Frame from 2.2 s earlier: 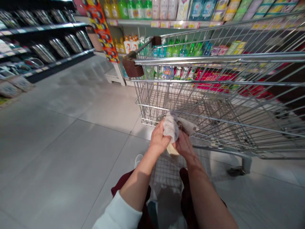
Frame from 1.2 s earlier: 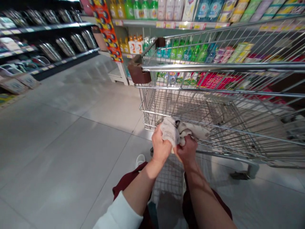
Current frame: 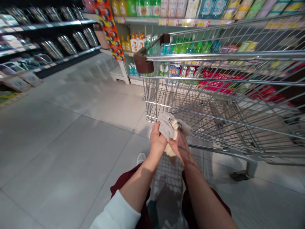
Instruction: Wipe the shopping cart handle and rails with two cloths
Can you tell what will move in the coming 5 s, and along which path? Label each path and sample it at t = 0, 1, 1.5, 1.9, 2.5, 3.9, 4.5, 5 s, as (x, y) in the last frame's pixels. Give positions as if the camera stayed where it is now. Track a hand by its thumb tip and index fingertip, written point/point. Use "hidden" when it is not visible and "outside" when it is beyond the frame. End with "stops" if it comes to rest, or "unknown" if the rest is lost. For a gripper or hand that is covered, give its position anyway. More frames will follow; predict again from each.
grey cloth: (166, 125) (150, 116) (150, 117) (145, 120) (147, 128) (146, 130) (158, 131) (157, 127)
cream dotted cloth: hidden hidden (190, 136) (191, 137) (169, 137) (168, 133) (176, 129) (176, 129)
left hand: (165, 129)/(165, 126) (150, 114)/(149, 110) (150, 118)/(146, 113) (142, 113)/(143, 114) (151, 125)/(150, 120) (148, 129)/(146, 125) (163, 131)/(161, 129) (162, 125)/(161, 121)

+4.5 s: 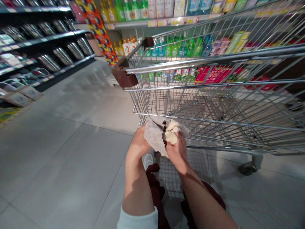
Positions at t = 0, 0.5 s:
left hand: (160, 135)/(158, 133) (158, 128)/(157, 125)

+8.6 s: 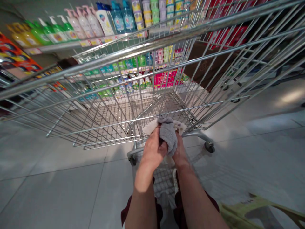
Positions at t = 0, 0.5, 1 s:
grey cloth: (167, 133) (165, 137) (153, 142)
cream dotted cloth: (179, 128) (176, 133) (166, 140)
left hand: (164, 142)/(162, 125) (163, 141)/(162, 131) (150, 146)/(148, 136)
right hand: (160, 135)/(158, 134) (161, 136)/(158, 136) (151, 143)/(149, 146)

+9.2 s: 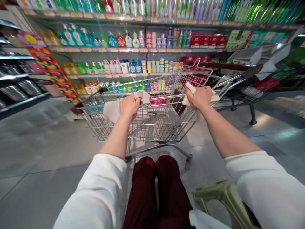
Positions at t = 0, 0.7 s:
grey cloth: (114, 109) (104, 119)
metal shopping cart: (150, 114) (148, 122)
left hand: (138, 98)/(136, 99) (133, 104)/(130, 106)

